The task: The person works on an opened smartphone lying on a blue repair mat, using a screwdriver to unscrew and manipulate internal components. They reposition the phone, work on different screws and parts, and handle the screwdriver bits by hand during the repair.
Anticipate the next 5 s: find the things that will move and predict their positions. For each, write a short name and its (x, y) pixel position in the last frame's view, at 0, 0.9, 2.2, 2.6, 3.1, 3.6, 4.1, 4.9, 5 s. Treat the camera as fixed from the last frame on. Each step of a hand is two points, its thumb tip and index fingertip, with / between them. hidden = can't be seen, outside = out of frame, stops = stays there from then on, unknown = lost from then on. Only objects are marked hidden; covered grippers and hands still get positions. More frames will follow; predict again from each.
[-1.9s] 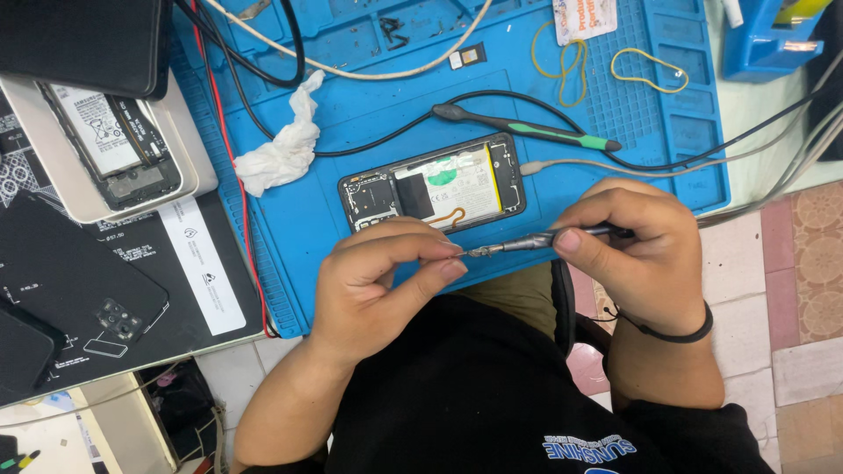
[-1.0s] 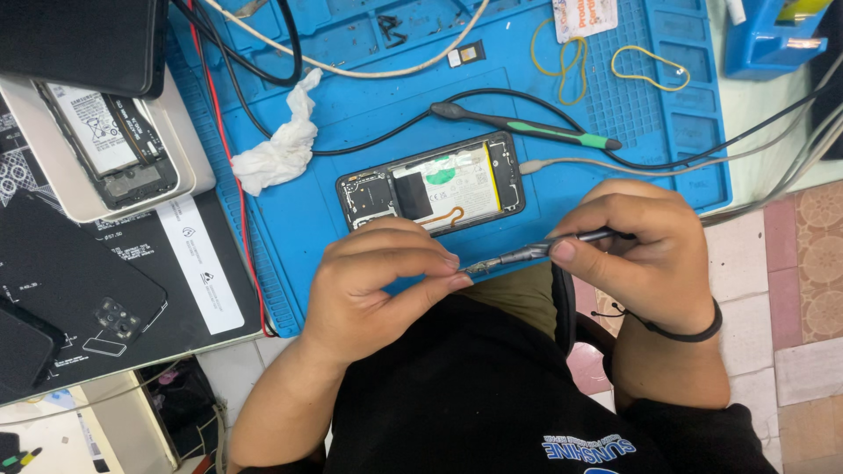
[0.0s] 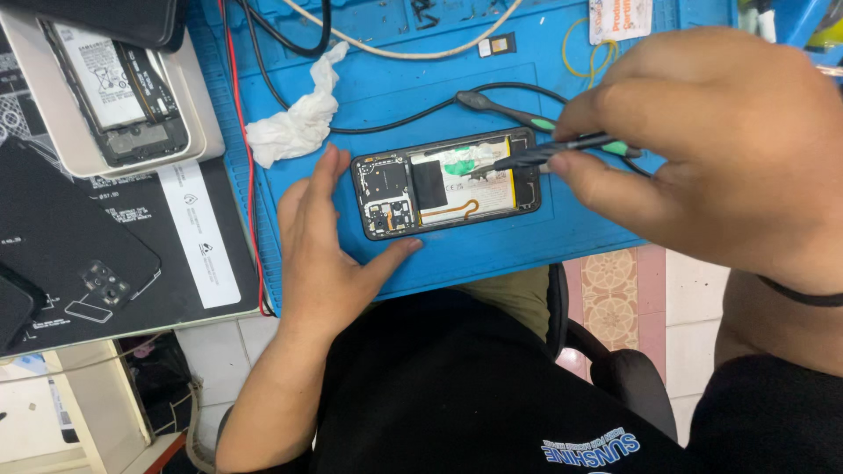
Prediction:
silver precision screwdriver: (543, 155) hidden hidden hidden hidden (494, 212) (524, 224) (529, 252) (528, 256)
opened smartphone with green sticker: (445, 183) (399, 196) hidden (443, 193) (449, 189) (443, 185) stops
left hand: (412, 247)/(329, 148) (421, 248)/(325, 148) (408, 242)/(332, 153) (402, 243)/(338, 156) (406, 245)/(345, 161) (402, 261)/(387, 242) (405, 266)/(399, 244) (420, 274)/(413, 260) (423, 276)/(415, 266)
right hand: (560, 164)/(568, 128) (414, 202)/(425, 181) (410, 225)/(392, 200) (420, 233)/(388, 196) (431, 241)/(410, 210) (506, 235)/(507, 192) (546, 237)/(554, 200) (541, 262)/(560, 238) (546, 268)/(564, 237)

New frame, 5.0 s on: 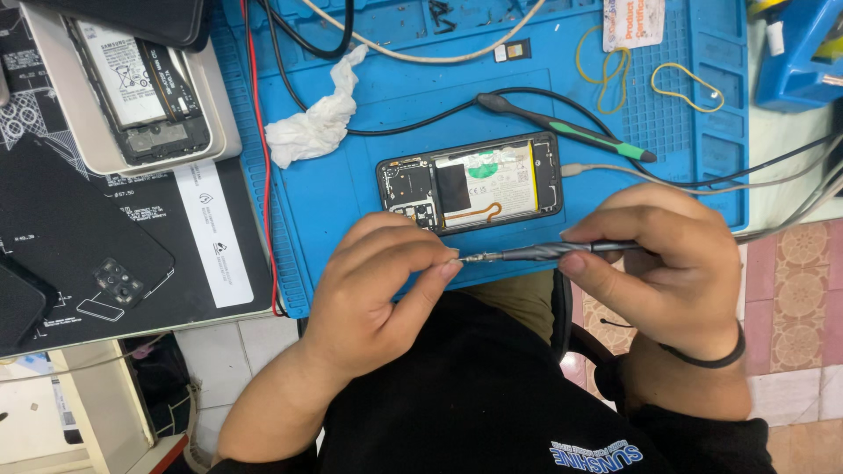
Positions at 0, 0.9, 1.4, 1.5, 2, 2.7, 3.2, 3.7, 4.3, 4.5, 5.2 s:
silver precision screwdriver: (551, 250) (605, 129) (597, 127) (594, 127) (590, 118) (574, 129) (566, 126) (591, 119) (590, 205) (585, 210) (546, 217)
left hand: (453, 268)/(447, 259) (429, 262)/(344, 141) (430, 261)/(349, 144) (430, 260)/(350, 142) (425, 252)/(353, 146) (424, 249)/(353, 145) (423, 249)/(355, 145) (425, 247)/(357, 150) (508, 227)/(507, 211) (493, 230)/(488, 214) (458, 233)/(458, 214)
right hand: (565, 262)/(582, 233) (630, 133)/(639, 109) (617, 133)/(630, 111) (612, 136)/(627, 115) (588, 119)/(616, 83) (588, 135)/(641, 100) (589, 124)/(643, 90) (597, 138)/(627, 103) (580, 212)/(602, 187) (591, 213)/(610, 196) (569, 214)/(564, 217)

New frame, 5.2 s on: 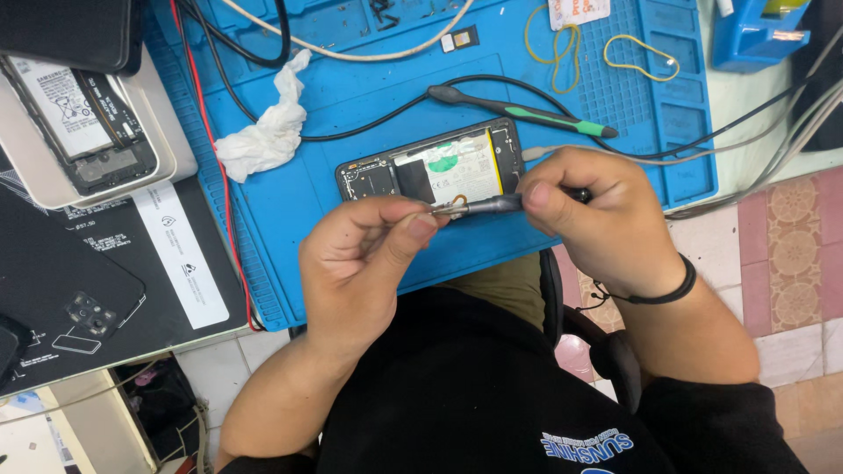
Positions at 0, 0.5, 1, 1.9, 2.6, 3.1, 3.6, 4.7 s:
silver precision screwdriver: (507, 203) (597, 186) (572, 187) (551, 188) (546, 187) (547, 188) (546, 193) (571, 232)
left hand: (418, 229)/(417, 209) (398, 263)/(281, 155) (409, 259)/(294, 163) (409, 250)/(301, 165) (401, 243)/(302, 160) (401, 245)/(304, 162) (402, 247)/(306, 162) (469, 260)/(459, 245)
right hand: (532, 197)/(529, 201) (613, 196)/(624, 172) (591, 199)/(601, 177) (571, 211)/(554, 159) (564, 205)/(609, 185) (562, 209)/(614, 189) (591, 203)/(608, 195) (592, 240)/(605, 221)

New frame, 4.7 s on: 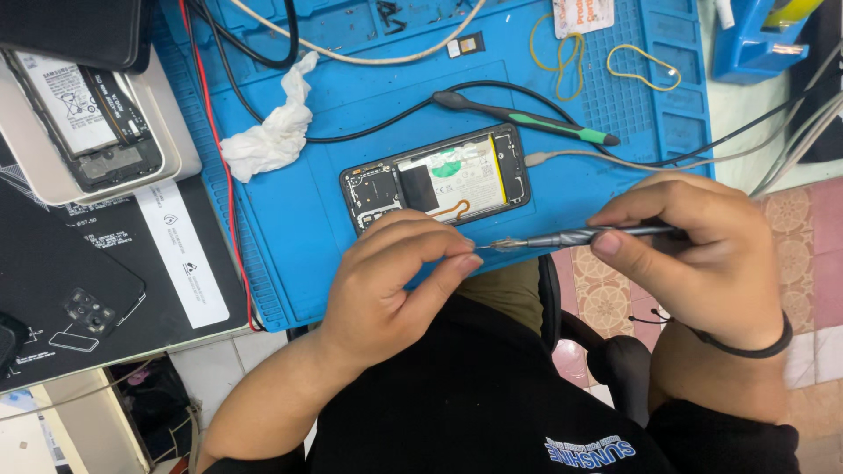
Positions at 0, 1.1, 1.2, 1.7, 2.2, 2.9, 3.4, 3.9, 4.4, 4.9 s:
silver precision screwdriver: (574, 237) (566, 203) (559, 201) (536, 204) (558, 199) (540, 201) (538, 201) (533, 202) (571, 203) (559, 245)
left hand: (474, 263)/(465, 248) (402, 257)/(287, 164) (400, 256)/(287, 162) (398, 249)/(295, 161) (399, 246)/(301, 160) (398, 246)/(303, 160) (397, 246)/(301, 160) (396, 249)/(304, 162) (392, 258)/(315, 188) (502, 268)/(499, 233)
right hand: (594, 245)/(607, 227) (594, 215)/(601, 202) (577, 208)/(608, 206) (564, 221)/(555, 192) (567, 227)/(613, 200) (579, 226)/(596, 207) (561, 227)/(593, 213) (575, 225)/(579, 211) (591, 221)/(592, 182) (575, 274)/(590, 227)

